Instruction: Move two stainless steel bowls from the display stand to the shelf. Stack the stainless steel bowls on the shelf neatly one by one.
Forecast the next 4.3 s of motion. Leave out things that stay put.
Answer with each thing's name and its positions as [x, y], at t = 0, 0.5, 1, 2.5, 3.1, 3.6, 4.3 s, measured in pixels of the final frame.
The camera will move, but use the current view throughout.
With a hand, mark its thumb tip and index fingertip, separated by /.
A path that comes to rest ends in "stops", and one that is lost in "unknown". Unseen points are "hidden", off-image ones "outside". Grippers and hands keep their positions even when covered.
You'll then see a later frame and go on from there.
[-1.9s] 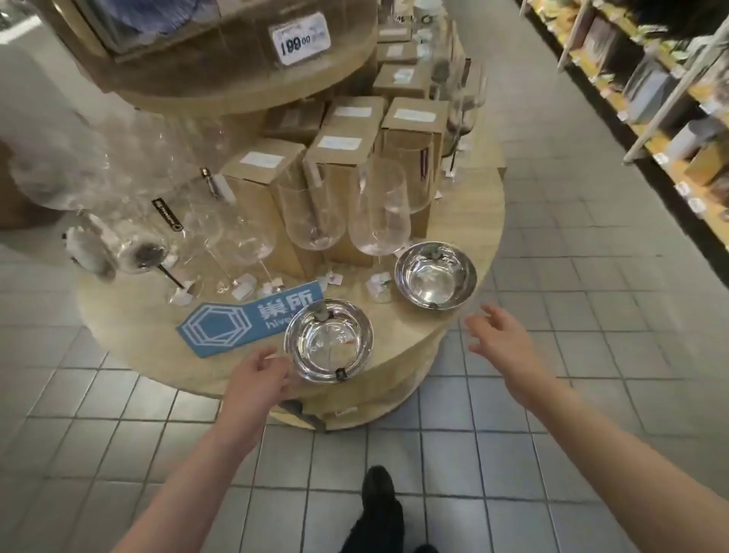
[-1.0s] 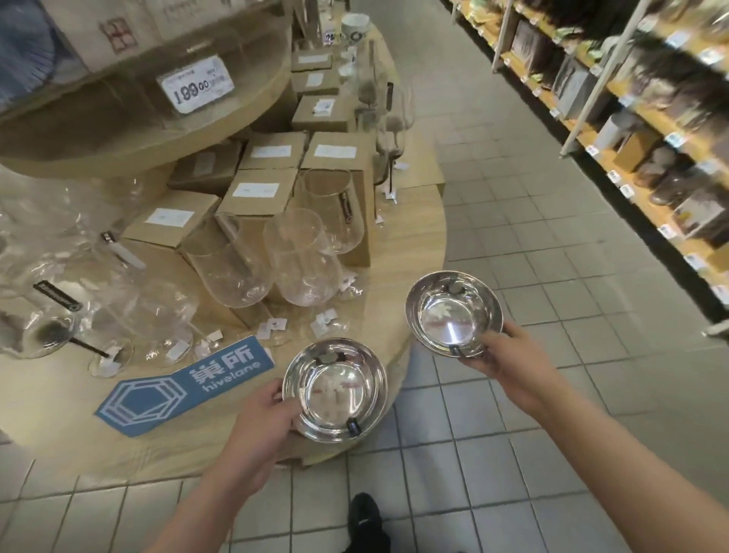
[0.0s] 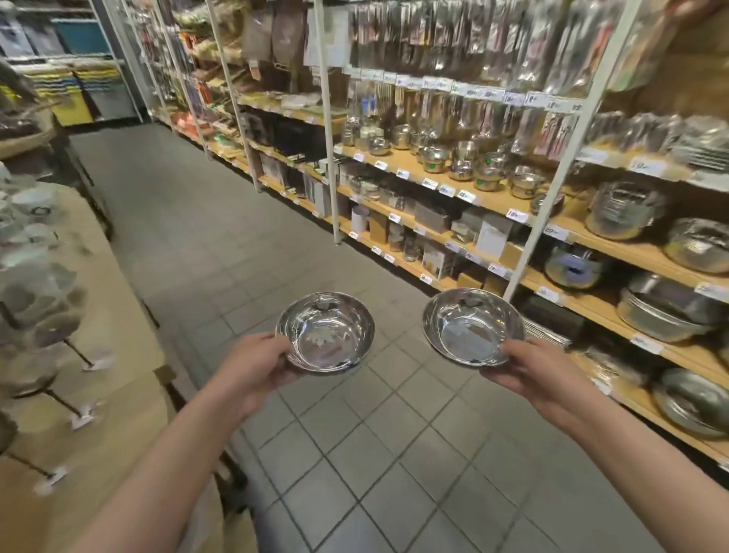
shiny stainless steel bowl: [325, 332] [320, 247] [337, 191] [381, 138] [388, 142] [397, 142] [400, 151]
shiny stainless steel bowl: [473, 327] [445, 241] [417, 180] [408, 139] [401, 145] [392, 149] hidden
left hand: [293, 354]/[302, 348] [299, 258]/[304, 253] [321, 198]/[324, 195] [371, 139]/[372, 138] [377, 141]/[381, 140] [388, 143]/[386, 141] [391, 147]/[397, 149]
right hand: [492, 354]/[488, 345] [458, 262]/[461, 258] [428, 196]/[429, 195] [414, 152]/[417, 151] [403, 159]/[405, 156] [412, 150]/[412, 153] [406, 158]/[405, 155]

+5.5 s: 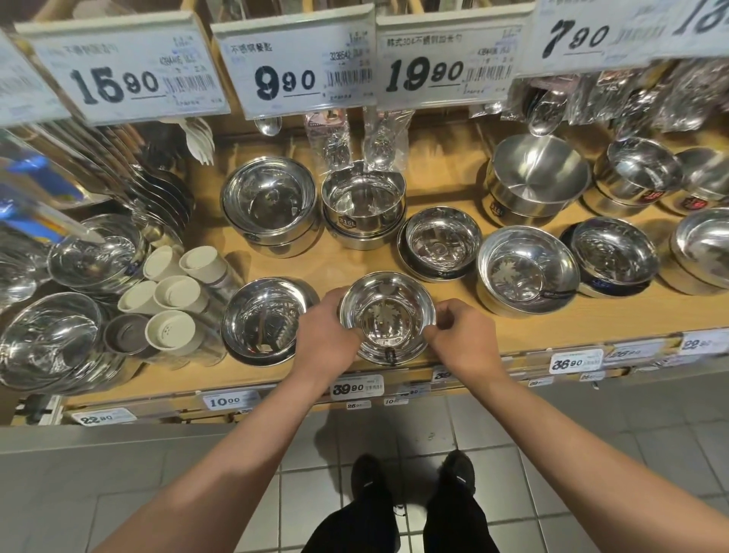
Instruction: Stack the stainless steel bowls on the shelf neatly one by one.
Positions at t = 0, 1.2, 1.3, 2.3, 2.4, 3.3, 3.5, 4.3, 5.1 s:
shiny stainless steel bowl: [269, 196] [269, 196] [269, 196] [270, 196] [271, 196] [297, 209] [378, 250] [453, 304] [383, 294]
shiny stainless steel bowl: [527, 269] [527, 269] [527, 269] [527, 269] [527, 269] [527, 269] [524, 269] [509, 271] [485, 259]
left hand: [356, 331]/[355, 289] [234, 345]/[239, 331] [233, 349]/[237, 334] [256, 219]/[228, 225] [259, 222]/[227, 227] [280, 215]/[261, 204] [344, 260]/[336, 236] [406, 305]/[417, 276] [333, 294]/[342, 272]
right hand: [427, 329]/[429, 323] [451, 303]/[443, 297] [441, 305]/[430, 294] [477, 293]/[472, 280] [474, 291]/[469, 279] [487, 281]/[476, 275] [539, 287]/[526, 278] [561, 272]/[560, 262] [526, 285]/[530, 272]

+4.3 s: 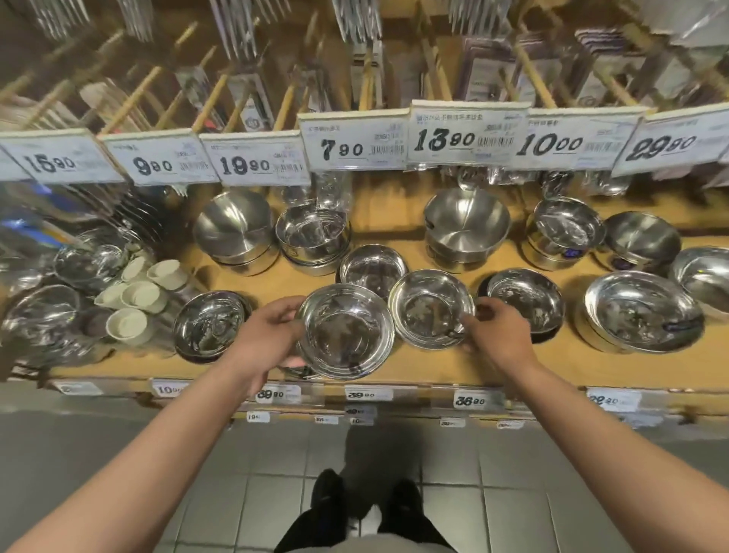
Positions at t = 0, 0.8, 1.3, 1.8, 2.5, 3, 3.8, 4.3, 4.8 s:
shiny stainless steel bowl: [345, 331] [291, 316] [300, 330] [303, 334] [303, 333] [287, 366] hidden hidden hidden
shiny stainless steel bowl: [431, 308] [397, 295] [389, 312] [384, 325] [363, 320] [308, 317] [311, 328] [309, 330] [311, 319]
left hand: [305, 327]/[318, 303] [253, 310]/[266, 293] [266, 314]/[279, 308] [269, 318]/[275, 307] [270, 321]/[273, 316] [265, 325]/[263, 313] [265, 324]/[277, 309] [265, 327]/[274, 334] [271, 316]/[285, 321]
right hand: [460, 314]/[468, 305] [413, 322]/[423, 311] [395, 338]/[404, 327] [388, 354]/[402, 340] [368, 348]/[385, 333] [326, 338]/[340, 329] [333, 343]/[336, 333] [339, 337]/[338, 328] [336, 333]/[329, 328]

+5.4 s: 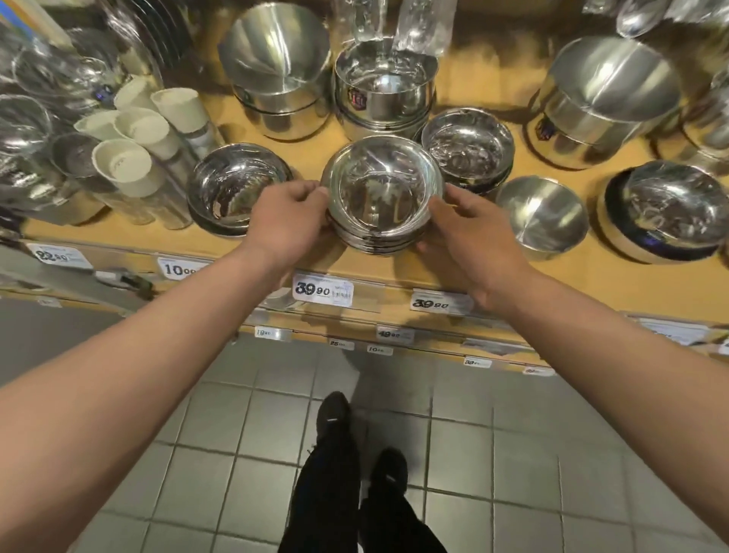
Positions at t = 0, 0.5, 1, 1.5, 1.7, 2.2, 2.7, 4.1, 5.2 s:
left hand: [322, 188]/[339, 198] [317, 189]/[330, 202] [359, 187]/[374, 198] [429, 199]/[438, 206] [427, 203]/[439, 203] [495, 227]/[505, 228] [537, 228]/[508, 213] outside outside
right hand: [428, 194]/[421, 181] [433, 198]/[423, 193] [658, 241]/[634, 245] outside outside/[722, 287] outside outside outside outside

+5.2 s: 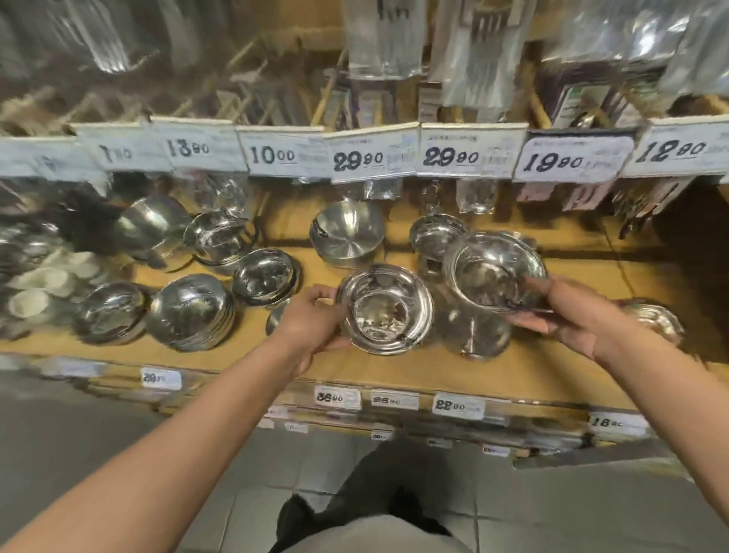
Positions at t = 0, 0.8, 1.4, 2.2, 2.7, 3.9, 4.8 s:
shiny stainless steel bowl: [384, 309] [204, 310] [171, 312] [162, 295] [158, 292] [181, 312] [191, 318]
shiny stainless steel bowl: [494, 271] [250, 265] [198, 281] [185, 267] [180, 264] [197, 292] [204, 297]
left hand: [353, 312]/[346, 300] [179, 313]/[184, 303] [136, 288]/[152, 281] [133, 266]/[139, 259] [125, 257]/[124, 260] [152, 289]/[142, 282] [163, 289]/[163, 285]
right hand: [519, 285]/[510, 279] [262, 268]/[266, 269] [185, 247]/[214, 252] [183, 259]/[191, 251] [181, 277]/[186, 265] [204, 293]/[217, 276] [211, 301]/[226, 283]

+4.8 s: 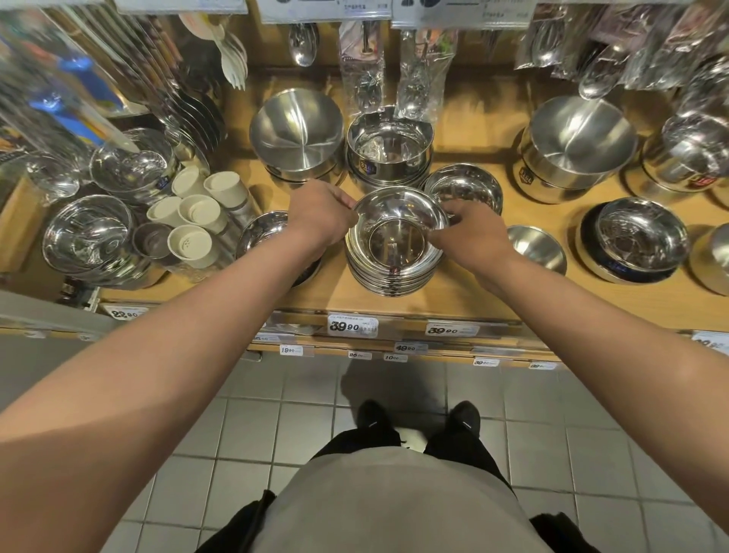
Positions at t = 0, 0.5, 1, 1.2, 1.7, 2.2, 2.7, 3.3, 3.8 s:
left hand: [355, 220]/[360, 214] [352, 217]/[357, 210] [357, 230]/[360, 233] [356, 232]/[361, 241] [348, 239]/[355, 238] [343, 240]/[356, 242] [341, 247]/[350, 252] stops
right hand: [431, 235]/[432, 211] [433, 237]/[438, 202] [434, 233]/[427, 229] [435, 230]/[430, 240] [440, 242]/[425, 255] [441, 237]/[436, 256] [440, 229]/[434, 242] [434, 223]/[431, 229] [431, 225]/[429, 238]

